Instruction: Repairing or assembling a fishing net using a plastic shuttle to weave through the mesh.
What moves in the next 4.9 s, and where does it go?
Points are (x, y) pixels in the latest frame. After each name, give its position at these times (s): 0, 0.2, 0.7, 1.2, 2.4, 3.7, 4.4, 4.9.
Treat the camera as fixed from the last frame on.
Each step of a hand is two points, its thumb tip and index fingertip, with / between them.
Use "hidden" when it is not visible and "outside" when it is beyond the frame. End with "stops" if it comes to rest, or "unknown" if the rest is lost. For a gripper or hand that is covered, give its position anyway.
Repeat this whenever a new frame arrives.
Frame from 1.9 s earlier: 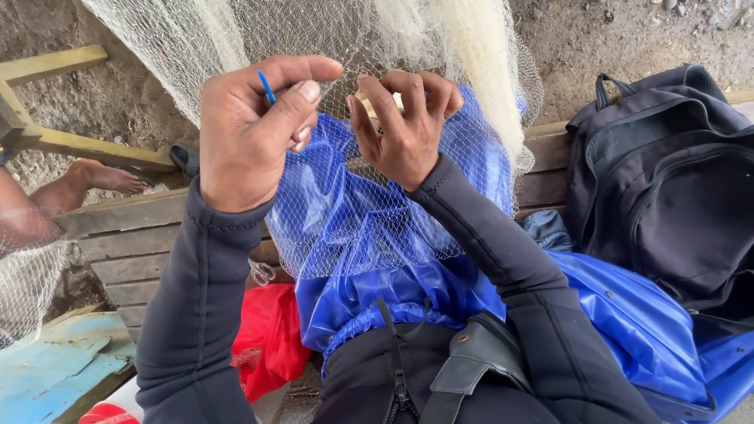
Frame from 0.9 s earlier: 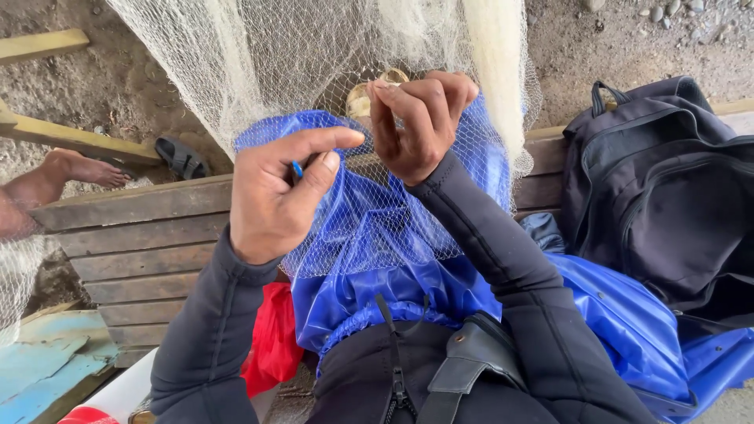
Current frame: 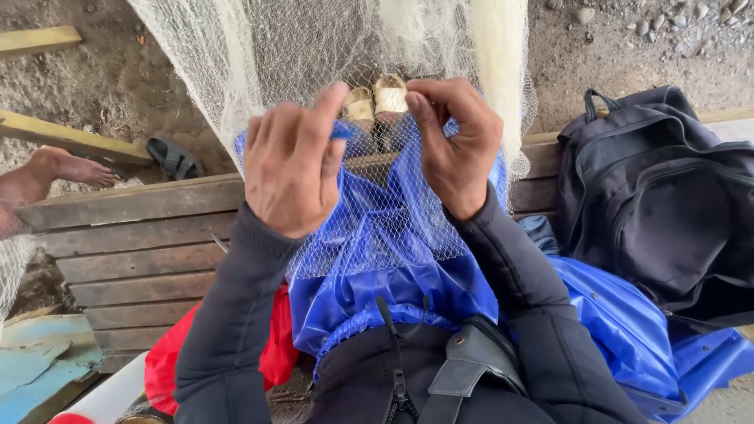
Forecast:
blue plastic netting shuttle: (335, 131) (328, 97) (342, 90) (387, 109) (338, 118) (296, 84) (327, 129) (319, 142)
left hand: (336, 140)/(333, 88) (334, 76)/(345, 84) (383, 74)/(377, 80) (437, 114)/(439, 95) (351, 121)/(352, 92) (338, 71)/(352, 86) (358, 115)/(366, 91) (352, 128)/(358, 107)
right hand: (410, 95)/(407, 89) (415, 88)/(412, 82) (423, 83)/(418, 76) (410, 102)/(409, 81) (355, 128)/(391, 76) (368, 116)/(385, 85) (392, 108)/(403, 71) (414, 96)/(425, 63)

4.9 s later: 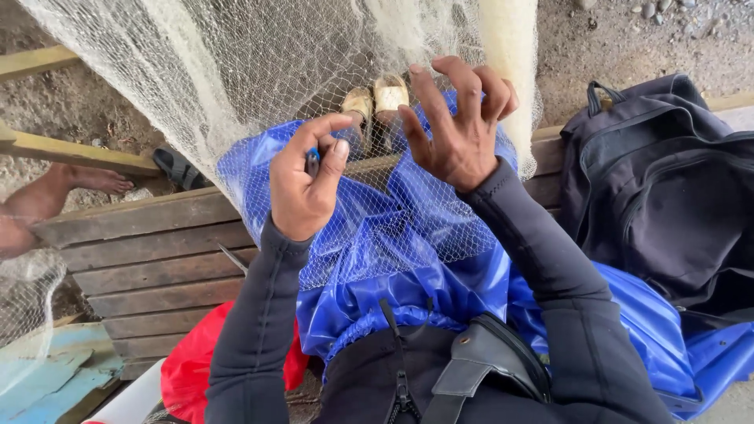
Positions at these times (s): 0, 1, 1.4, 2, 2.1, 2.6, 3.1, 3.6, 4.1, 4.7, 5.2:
blue plastic netting shuttle: (312, 159) hidden hidden (346, 122) (351, 115) (360, 121) (368, 111) (388, 122) (255, 76) (390, 143) (402, 138)
white mesh fishing net: (348, 106) (343, 100) (336, 111) (354, 105) (357, 107) (365, 110) (365, 111) (365, 100) (359, 105) (367, 102) (358, 93)
left hand: (344, 143)/(350, 122) (353, 170)/(374, 160) (323, 176)/(345, 161) (351, 129)/(334, 78) (310, 122)/(319, 111) (331, 112)/(335, 117) (327, 109)/(341, 106) (439, 172)/(431, 106) (402, 172)/(385, 81) (399, 132)/(382, 129) (443, 145)/(434, 141)
right hand: (406, 107)/(416, 73) (388, 165)/(392, 134) (374, 110)/(363, 109) (387, 134)/(379, 139) (385, 140)/(378, 140) (385, 146)/(378, 148) (380, 150)/(374, 151) (396, 128)/(409, 148) (407, 130)/(403, 131) (412, 132)/(412, 134) (412, 122)/(418, 138)

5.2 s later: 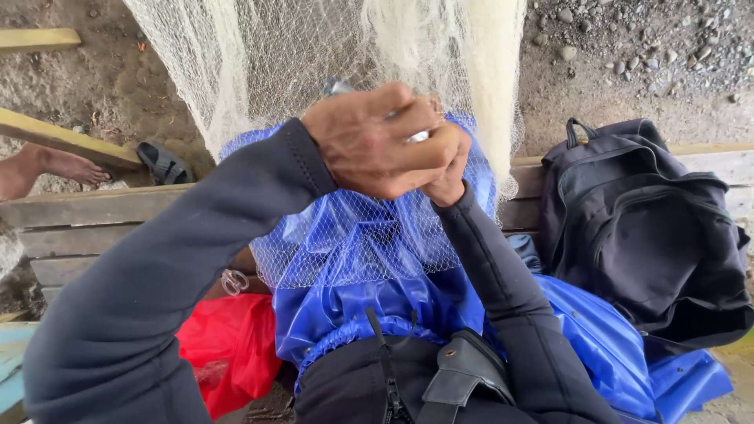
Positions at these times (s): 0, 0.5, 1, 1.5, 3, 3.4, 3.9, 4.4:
blue plastic netting shuttle: (406, 132) (390, 177) (298, 163) (299, 166) hidden hidden (351, 291) (338, 297)
white mesh fishing net: (365, 94) (358, 102) (357, 111) (361, 111) (356, 135) (354, 141) (351, 147) (346, 145)
left hand: (445, 141)/(435, 139) (435, 255)/(439, 246) (288, 228)/(305, 196) (331, 137)/(336, 119) (386, 245)/(417, 229) (389, 255)/(418, 234) (356, 269)/(376, 246) (349, 277)/(368, 256)
right hand: (413, 126)/(416, 143) (413, 114)/(401, 115) (363, 129)/(371, 97) (366, 131)/(388, 89) (363, 174)/(384, 136) (356, 170)/(360, 134) (361, 158)/(365, 141) (353, 172)/(360, 150)

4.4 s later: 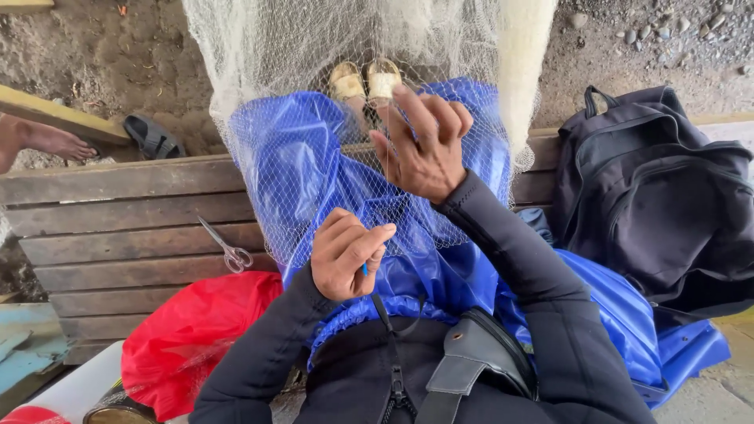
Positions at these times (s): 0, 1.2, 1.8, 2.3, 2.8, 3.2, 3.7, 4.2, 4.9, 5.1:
blue plastic netting shuttle: (364, 270) hidden (338, 119) (385, 104) (383, 102) (384, 99) (385, 102) (388, 102) stops
white mesh fishing net: (371, 106) (378, 98) (384, 93) (392, 90) (383, 89) stops
left hand: (375, 249)/(395, 226) (388, 249)/(394, 204) (351, 118)/(365, 103) (377, 109)/(382, 95) (375, 110)/(381, 96) (374, 109)/(380, 96) (376, 108)/(383, 96) (378, 111)/(384, 98) (372, 113)/(380, 102) (372, 113)/(380, 102)
right hand: (377, 136)/(384, 113) (415, 148)/(393, 110) (432, 126)/(407, 137) (412, 134)/(391, 135) (413, 134)/(389, 132) (417, 135)/(390, 131) (415, 135)/(390, 129) (414, 138)/(390, 130) stops

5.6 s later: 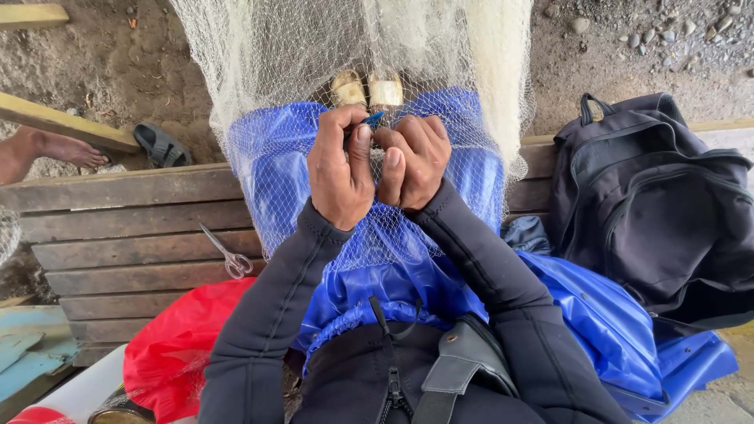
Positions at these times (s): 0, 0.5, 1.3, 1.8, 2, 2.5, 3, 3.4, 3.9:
blue plastic netting shuttle: (371, 119) (372, 120) (373, 118) (372, 118) (371, 120) (374, 129) (408, 123) (403, 143) (273, 194)
white mesh fishing net: (365, 106) (364, 105) (364, 99) stops
left hand: (354, 129)/(363, 117) (355, 128)/(363, 118) (356, 125)/(366, 117) (358, 124)/(367, 117) (358, 124)/(367, 117) (373, 145)/(373, 104) (424, 145)/(422, 103) (414, 158)/(432, 163) (270, 200)/(286, 185)
right hand: (393, 155)/(376, 144) (396, 153)/(375, 144) (390, 153)/(375, 142) (398, 151)/(376, 144) (399, 151)/(375, 144) (395, 158)/(375, 146) (386, 152)/(386, 143) (402, 133)/(411, 133) (423, 122)/(429, 117)

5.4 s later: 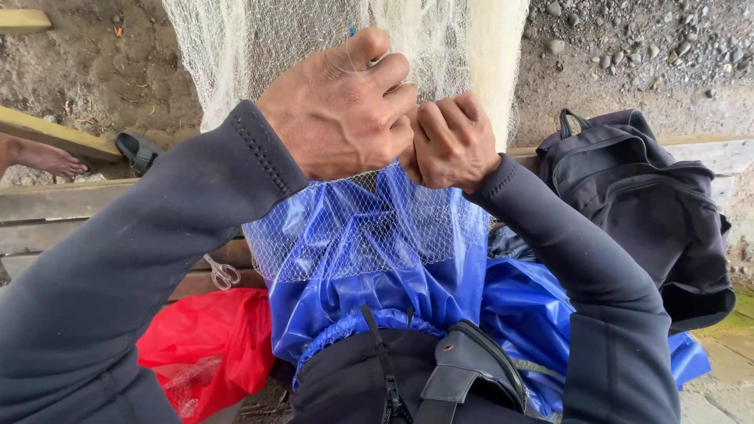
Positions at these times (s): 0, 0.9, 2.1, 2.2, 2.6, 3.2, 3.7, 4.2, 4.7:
blue plastic netting shuttle: (352, 34) (236, 157) hidden hidden hidden hidden hidden (273, 244) (179, 128)
left hand: (408, 105)/(378, 122) (272, 148)/(322, 124) (328, 232)/(351, 220) (334, 234)/(361, 220) (345, 232)/(375, 211) (348, 211)/(370, 191) (353, 218)/(375, 195) (317, 254)/(307, 274) (213, 107)/(212, 36)
right hand: (405, 140)/(420, 131) (397, 130)/(401, 116) (395, 142)/(393, 122) (395, 141)/(391, 118) (389, 144)/(386, 121) (377, 155)/(379, 138) (382, 150)/(382, 133) (396, 148)/(380, 108) (390, 156)/(381, 119)

